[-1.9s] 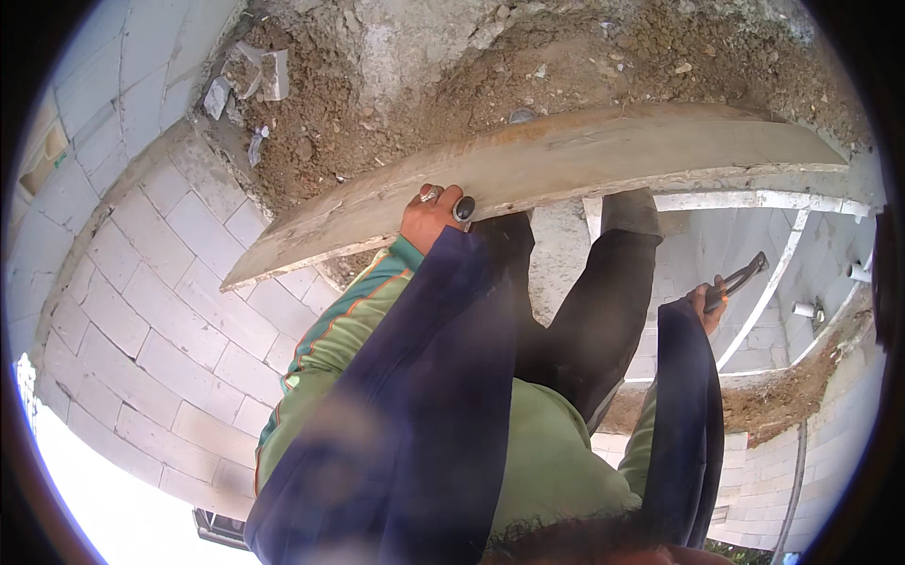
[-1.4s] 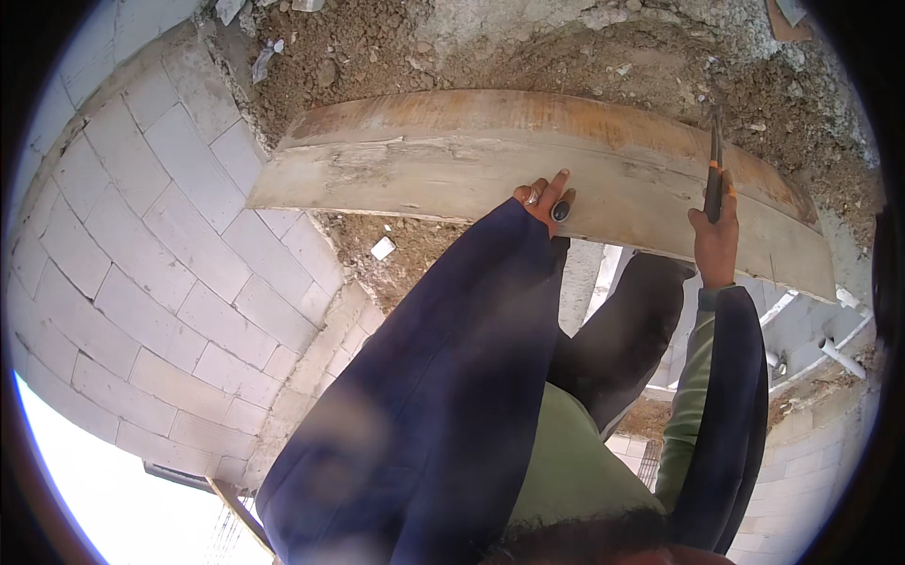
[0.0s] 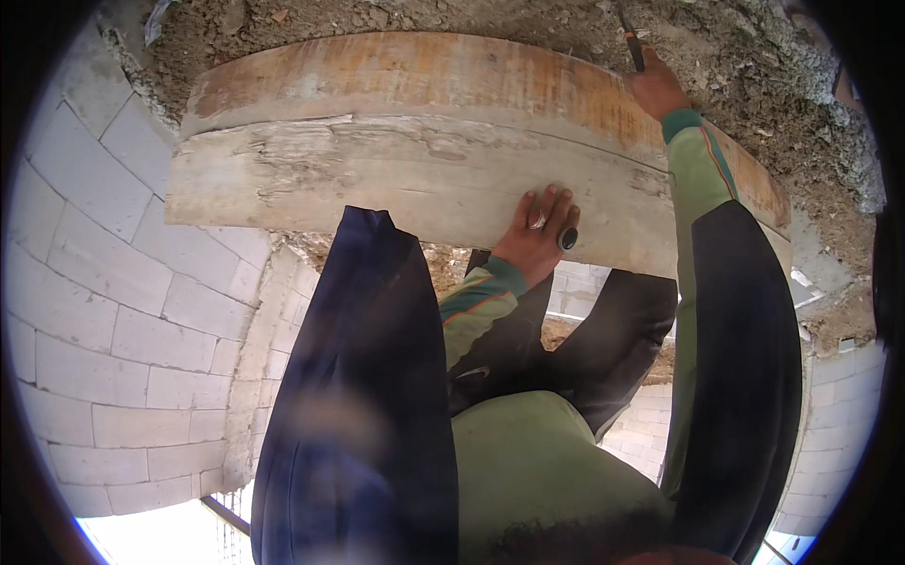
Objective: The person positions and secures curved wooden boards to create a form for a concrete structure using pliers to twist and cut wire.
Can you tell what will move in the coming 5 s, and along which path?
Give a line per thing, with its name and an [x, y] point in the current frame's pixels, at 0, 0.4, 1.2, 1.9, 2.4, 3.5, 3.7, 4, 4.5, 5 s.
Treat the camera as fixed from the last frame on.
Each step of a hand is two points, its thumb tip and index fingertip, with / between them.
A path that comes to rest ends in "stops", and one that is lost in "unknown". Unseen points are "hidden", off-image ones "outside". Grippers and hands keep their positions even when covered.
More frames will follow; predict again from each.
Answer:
long wooden formwork panel: [474, 138] [461, 139] [471, 135] [496, 138] [504, 135] [547, 140] [569, 147] [579, 149] [613, 160] [602, 154]
pliers with black and orange handles: [631, 40] [596, 61] [643, 52] [594, 90] [616, 96] [597, 104] [664, 145] [831, 225] [787, 211] [714, 186]
left hand: [558, 237]/[571, 212] [556, 237]/[570, 210] [557, 236]/[577, 210] [556, 238]/[576, 211] [556, 235]/[578, 209] [552, 234]/[576, 207] [546, 233]/[571, 208] [529, 237]/[566, 206] stops
right hand: [633, 83]/[635, 59] [619, 91]/[610, 57] [614, 120]/[618, 83] [630, 126]/[634, 84] [636, 128]/[651, 105] [631, 141]/[631, 108] [661, 194]/[680, 162] [796, 222]/[813, 227] [754, 216]/[774, 215] [724, 226]/[734, 203]

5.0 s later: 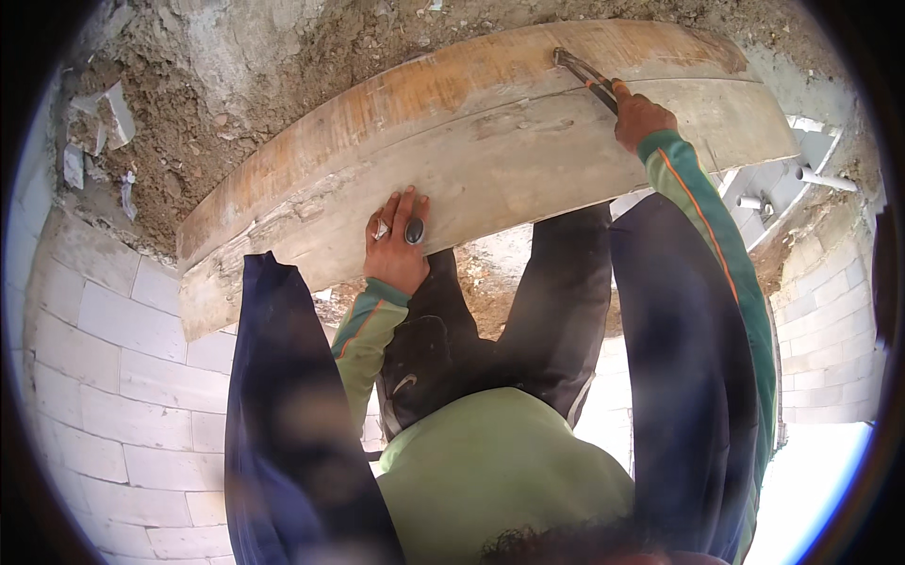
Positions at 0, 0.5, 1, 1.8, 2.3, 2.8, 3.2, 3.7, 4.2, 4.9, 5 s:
long wooden formwork panel: [431, 138] [436, 131] [432, 137] [425, 145] [425, 145] [424, 132] [396, 100] [381, 32] [386, 51] stops
pliers with black and orange handles: [590, 79] [629, 50] [673, 23] [598, 86] [640, 39] [617, 68] [755, 221] [593, 71] [556, 80] stops
left hand: [413, 247]/[425, 202] [412, 249]/[425, 203] [413, 251]/[424, 202] [415, 246]/[429, 200] [415, 249]/[428, 200] [406, 242]/[416, 193] [337, 173]/[339, 132] [328, 22]/outside [441, 245]/[407, 199] [449, 233]/[420, 192] [450, 233]/[422, 191]
right hand: [631, 112]/[627, 79] [644, 97]/[657, 71] [639, 73]/[657, 59] [649, 119]/[639, 87] [651, 109]/[646, 78] [658, 95]/[657, 70] [710, 219]/[694, 209] [588, 115]/[591, 112] [556, 136]/[558, 124] [577, 136]/[566, 117] [575, 134]/[566, 116]

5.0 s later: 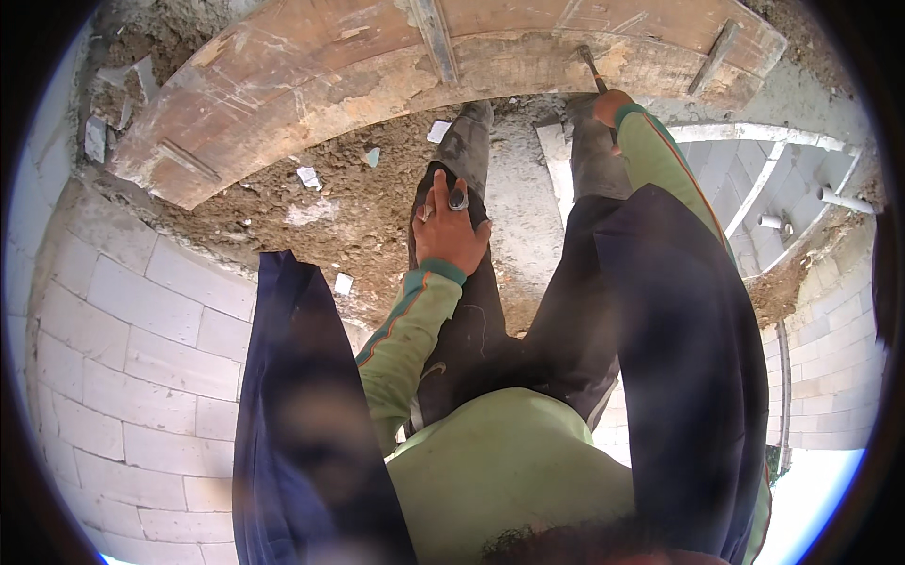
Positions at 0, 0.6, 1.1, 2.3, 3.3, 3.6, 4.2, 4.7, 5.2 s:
pliers with black and orange handles: [597, 79] [599, 78] [622, 70] [508, 85] [442, 120] [439, 118] [432, 124] [422, 106] [429, 117]
left hand: [485, 224]/[458, 180] [491, 225]/[464, 182] [497, 231]/[469, 189] [449, 162]/[457, 167] [456, 144]/[461, 155] [457, 149]/[470, 168] [456, 153]/[448, 146] [414, 77]/[441, 92] [430, 135]/[443, 129]
right hand: [609, 135]/[601, 117] [615, 121]/[619, 117] [650, 88]/[642, 73] [561, 180]/[517, 129] [443, 145]/[448, 150] [448, 149]/[451, 155] [422, 137]/[431, 141] [426, 107]/[427, 101] [434, 121]/[441, 125]

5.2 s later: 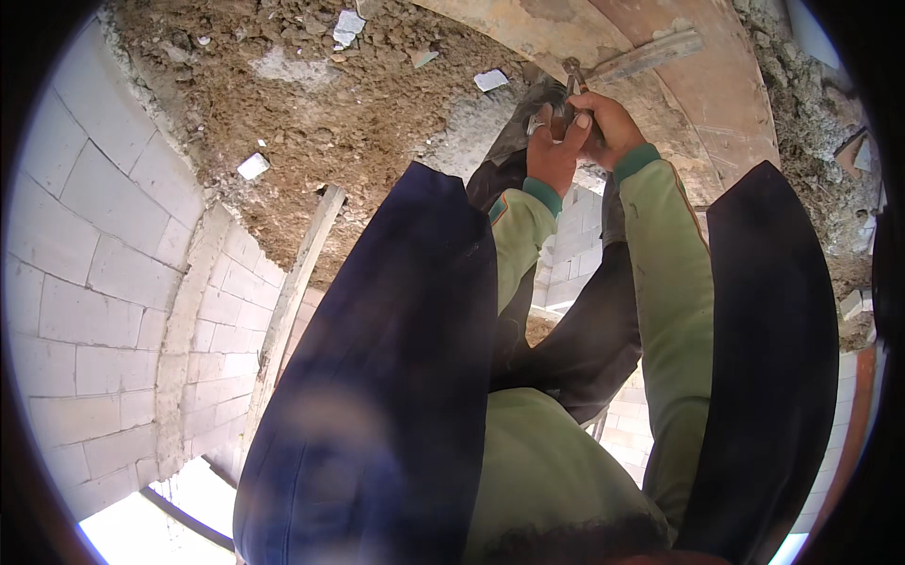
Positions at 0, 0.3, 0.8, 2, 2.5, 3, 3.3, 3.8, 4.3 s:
long wooden formwork panel: [651, 49] [651, 49] [651, 49] [651, 49] [662, 62] [650, 54] [659, 55] [647, 68] [670, 99]
pliers with black and orange handles: [573, 93] [582, 95] [583, 113] hidden [635, 265] [664, 266] [685, 251] [618, 238] [664, 268]
left hand: [575, 115]/[569, 112] [618, 115]/[576, 84] [607, 153]/[547, 132] [591, 143]/[556, 124] [688, 57]/[731, 27] [712, 70]/[726, 44] [707, 74]/[716, 51] [683, 29]/outside [683, 69]/[696, 35]
right hand: [573, 100]/[565, 104] [580, 83]/[573, 90] [585, 116]/[576, 120] unknown

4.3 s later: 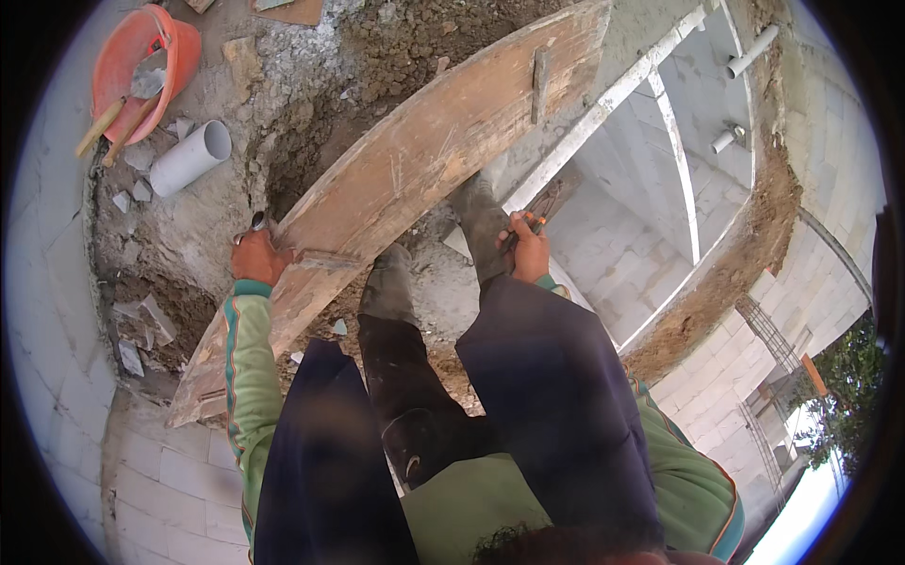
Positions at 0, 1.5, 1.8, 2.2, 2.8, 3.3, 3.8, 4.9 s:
long wooden formwork panel: [346, 215] [258, 146] [288, 114] [291, 74] [332, 17] [331, 12] outside outside
pliers with black and orange handles: [523, 229] [514, 130] [576, 193] [606, 141] outside outside outside hidden
left hand: [288, 255]/[269, 239] [363, 230]/[309, 192] [346, 171]/[287, 156] [384, 147]/[320, 138] [430, 15]/[368, 37] outside outside outside
right hand: [520, 212]/[517, 218] [493, 125]/[496, 124] [559, 208]/[561, 204] [608, 177]/[618, 153] outside outside outside unknown

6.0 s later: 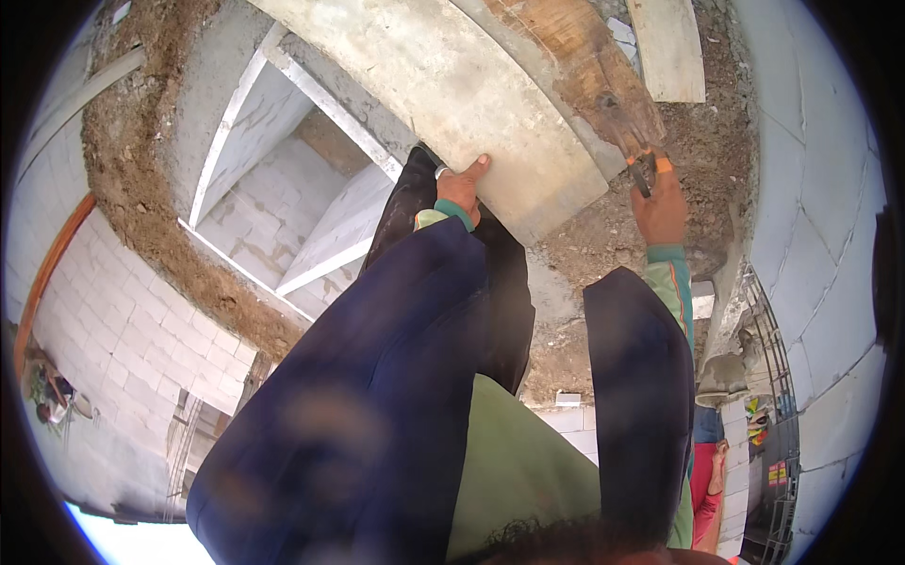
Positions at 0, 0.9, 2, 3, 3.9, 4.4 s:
long wooden formwork panel: [467, 35] [468, 50] [457, 59] [464, 65] [477, 74] [467, 51]
pliers with black and orange handles: [632, 145] [628, 163] [643, 193] [629, 138] [639, 166] [613, 151]
left hand: [480, 161]/[466, 164] [465, 165]/[465, 160] [462, 171]/[460, 168] [459, 168]/[458, 164] [458, 171]/[458, 170] [474, 159]/[471, 154]
right hand: [642, 180]/[660, 151] [653, 191]/[662, 173] [660, 221]/[673, 196] [635, 186]/[659, 152] [637, 199]/[674, 177] [569, 187]/[636, 173]

